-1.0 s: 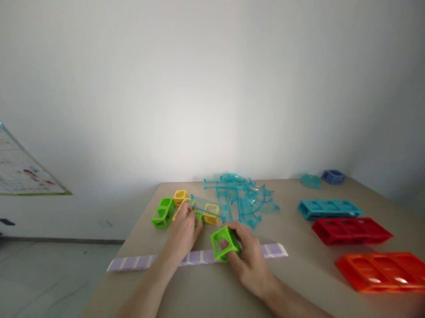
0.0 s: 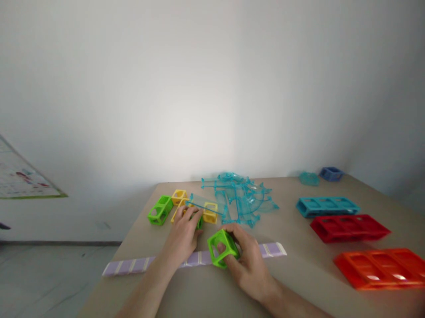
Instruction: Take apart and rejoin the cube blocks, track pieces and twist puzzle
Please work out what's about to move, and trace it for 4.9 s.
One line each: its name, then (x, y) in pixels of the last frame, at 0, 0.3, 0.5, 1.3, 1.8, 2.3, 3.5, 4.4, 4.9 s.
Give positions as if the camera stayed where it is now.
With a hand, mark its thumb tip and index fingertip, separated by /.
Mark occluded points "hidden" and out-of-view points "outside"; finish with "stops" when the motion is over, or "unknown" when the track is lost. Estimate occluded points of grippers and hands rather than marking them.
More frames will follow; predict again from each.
green cube block: (222, 247) (223, 249) (224, 249) (226, 250) (222, 272) (231, 245) (225, 242) (230, 238) (231, 240)
green cube block: (198, 221) (197, 220) (196, 219) (196, 216) (194, 212) (202, 221) (203, 226) (198, 226) (205, 228)
yellow cube block: (210, 212) (210, 212) (210, 212) (202, 241) (205, 232) (208, 223) stops
left hand: (196, 228)/(208, 212) (197, 226)/(208, 212) (203, 221)/(207, 214) (196, 208)/(197, 209) (189, 205)/(193, 207) (198, 212)/(202, 216) (208, 217)/(209, 215) (218, 247)/(207, 208) (218, 252)/(207, 211)
right hand: (224, 248)/(220, 239) (224, 248)/(219, 240) (223, 247)/(220, 239) (227, 247)/(221, 243) (222, 264)/(211, 238) (232, 236)/(222, 230) (232, 251)/(226, 229) (223, 249)/(226, 223) (222, 253)/(224, 228)

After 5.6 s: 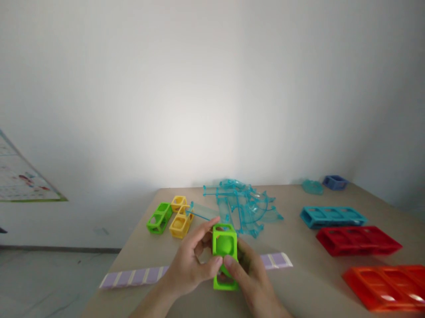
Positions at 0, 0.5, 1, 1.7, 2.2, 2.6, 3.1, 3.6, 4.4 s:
green cube block: (226, 274) (228, 278) (230, 280) (229, 281) (227, 284) (224, 298) (221, 303) (219, 305) (236, 254)
green cube block: (225, 242) (225, 245) (225, 245) (224, 246) (220, 251) (208, 268) (203, 279) (199, 288) (213, 251)
green cube block: (156, 223) (159, 215) (160, 216) (154, 212) (196, 222) (195, 228) (220, 251) (216, 260) (217, 225)
left hand: (222, 260)/(219, 222) (166, 213)/(160, 206) (163, 214)/(162, 209) (156, 201)/(156, 200) (188, 211)/(200, 214) (198, 219)/(204, 221) (213, 232)/(215, 238) (215, 241)/(210, 253) (212, 233)/(213, 225)
right hand: (225, 257)/(220, 249) (227, 259)/(222, 255) (229, 257)/(224, 256) (227, 258)/(221, 254) (225, 263)/(216, 252) (219, 283)/(206, 262) (212, 292)/(203, 263) (211, 299)/(206, 256) (229, 248)/(229, 231)

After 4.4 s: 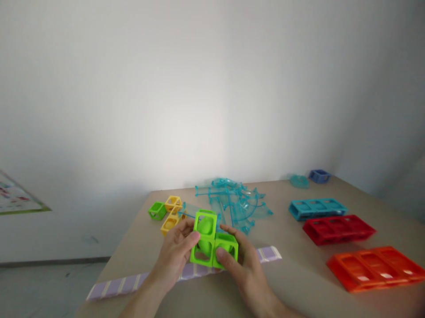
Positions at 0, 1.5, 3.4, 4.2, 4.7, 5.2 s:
green cube block: (226, 251) (225, 258) (230, 265) (230, 266) (224, 280) (220, 293)
green cube block: (203, 250) (202, 254) (206, 268) (206, 272) (202, 309) (200, 316)
green cube block: (206, 224) (207, 228) (204, 237) (203, 240) (187, 276) (180, 296)
green cube block: (157, 210) (157, 210) (159, 213) (152, 220) (196, 232) (201, 254)
left hand: (201, 233)/(203, 225) (200, 237)/(199, 217) (162, 215)/(163, 206) (146, 215)/(155, 204) (187, 220)/(187, 216) (202, 234)/(205, 236)
right hand: (219, 246)/(220, 229) (216, 253)/(215, 235) (225, 254)/(220, 247) (224, 256)/(220, 250) (221, 284)/(214, 244) (216, 298)/(210, 260)

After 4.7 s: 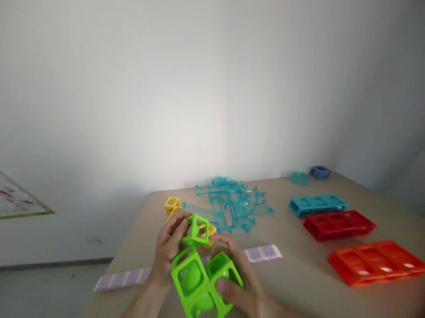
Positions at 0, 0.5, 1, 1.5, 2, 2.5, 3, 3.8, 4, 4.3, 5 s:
green cube block: (224, 276) (221, 289) (226, 253) (210, 280) (211, 282) (216, 274) (200, 252) (249, 203) (267, 182) (273, 184) (273, 187)
green cube block: (203, 305) (201, 311) (205, 256) (194, 262) (194, 265) (198, 264) (199, 244) (260, 207) (280, 182) (285, 183) (285, 186)
green cube block: (189, 273) (181, 293) (204, 229) (203, 238) (204, 240) (204, 238) (211, 234) (260, 203) (279, 176) (279, 174) (277, 182)
green cube block: (197, 231) (200, 252) (228, 222) (222, 250) (221, 251) (225, 247) (222, 220) (248, 198) (267, 175) (271, 176) (271, 181)
left hand: (188, 219)/(188, 215) (203, 232)/(206, 234) (211, 245)/(207, 223) (206, 255)/(209, 227) (208, 258)/(208, 232) (211, 258)/(207, 227) (211, 254)/(200, 233) (212, 253)/(208, 234) (212, 254)/(211, 235) (210, 252)/(209, 233) (191, 233)/(194, 222)
right hand: (222, 281)/(214, 241) (217, 294)/(211, 258) (220, 251)/(227, 235) (223, 244)/(232, 258) (224, 242)/(232, 263) (227, 244)/(231, 254) (218, 263)/(227, 222) (243, 212)/(268, 190) (263, 182)/(285, 169) (271, 183)/(285, 170) (270, 181)/(290, 162)

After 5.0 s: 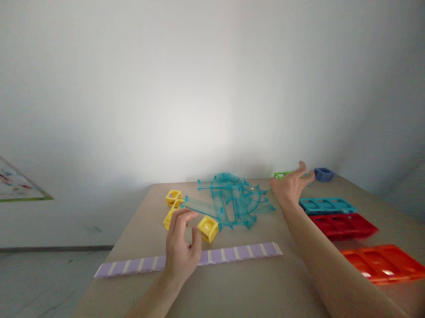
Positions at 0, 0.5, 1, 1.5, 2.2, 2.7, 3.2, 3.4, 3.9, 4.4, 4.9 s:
yellow cube block: (207, 229) (205, 226) (206, 229) (210, 221) (224, 222) (228, 219) (218, 224) (219, 221) (219, 226) (215, 225) (213, 218)
yellow cube block: (170, 220) (173, 216) (179, 216) (180, 213) (178, 214) (169, 214) (195, 225) (198, 222) (191, 223) (195, 226) (194, 225)
left hand: (193, 227)/(198, 215) (177, 219)/(179, 207) (177, 221)/(178, 207) (181, 219)/(183, 207) (180, 218)/(181, 210) (171, 205)/(175, 204) (190, 211)/(200, 212) (202, 230)/(202, 209) (195, 217)/(196, 217) (202, 219)/(206, 219) (205, 221)/(205, 220)
right hand: (274, 179)/(297, 162) (210, 258)/(195, 240) (210, 237)/(201, 219) (212, 230)/(209, 213) (231, 217)/(224, 214) (237, 210)/(229, 213) (215, 230)/(222, 212) (217, 228)/(224, 207) (220, 231)/(219, 218) (222, 241)/(211, 217) (220, 235)/(204, 222)

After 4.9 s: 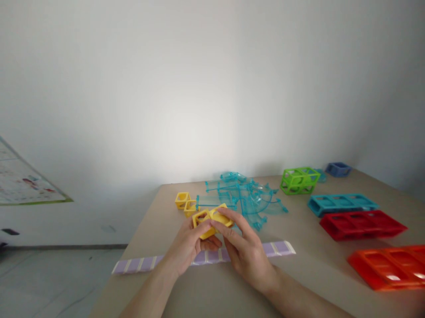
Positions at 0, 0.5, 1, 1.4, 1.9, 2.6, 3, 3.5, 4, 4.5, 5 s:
yellow cube block: (221, 217) (225, 235) (228, 256) (227, 255) (227, 257) (224, 260) (225, 260) (225, 262) (225, 263) (225, 261) (230, 246)
yellow cube block: (203, 224) (204, 232) (205, 244) (205, 243) (204, 246) (201, 252) (202, 253) (201, 254) (202, 255) (202, 254) (209, 236)
yellow cube block: (191, 208) (191, 208) (191, 208) (191, 208) (191, 208) (191, 212) (191, 216) (189, 219) (187, 219) (184, 223) (187, 213)
yellow cube block: (182, 200) (182, 200) (182, 200) (182, 200) (182, 200) (182, 200) (178, 206) (183, 205) (190, 208) (191, 206) hidden
left hand: (213, 220)/(213, 219) (217, 239)/(214, 219) (219, 262)/(220, 221) (219, 258)/(221, 221) (220, 257)/(222, 219) (197, 217)/(196, 205) (198, 214)/(197, 206) (195, 213)/(191, 207) (191, 215)/(190, 218) (185, 212)/(187, 214) (179, 204)/(193, 201)
right hand: (229, 234)/(212, 221) (222, 246)/(221, 214) (218, 268)/(216, 242) (217, 263)/(216, 238) (217, 264)/(215, 236) (215, 271)/(212, 243) (214, 272)/(212, 245) (214, 273)/(212, 247) (214, 274)/(214, 248) (214, 271)/(214, 246) (218, 251)/(221, 232)

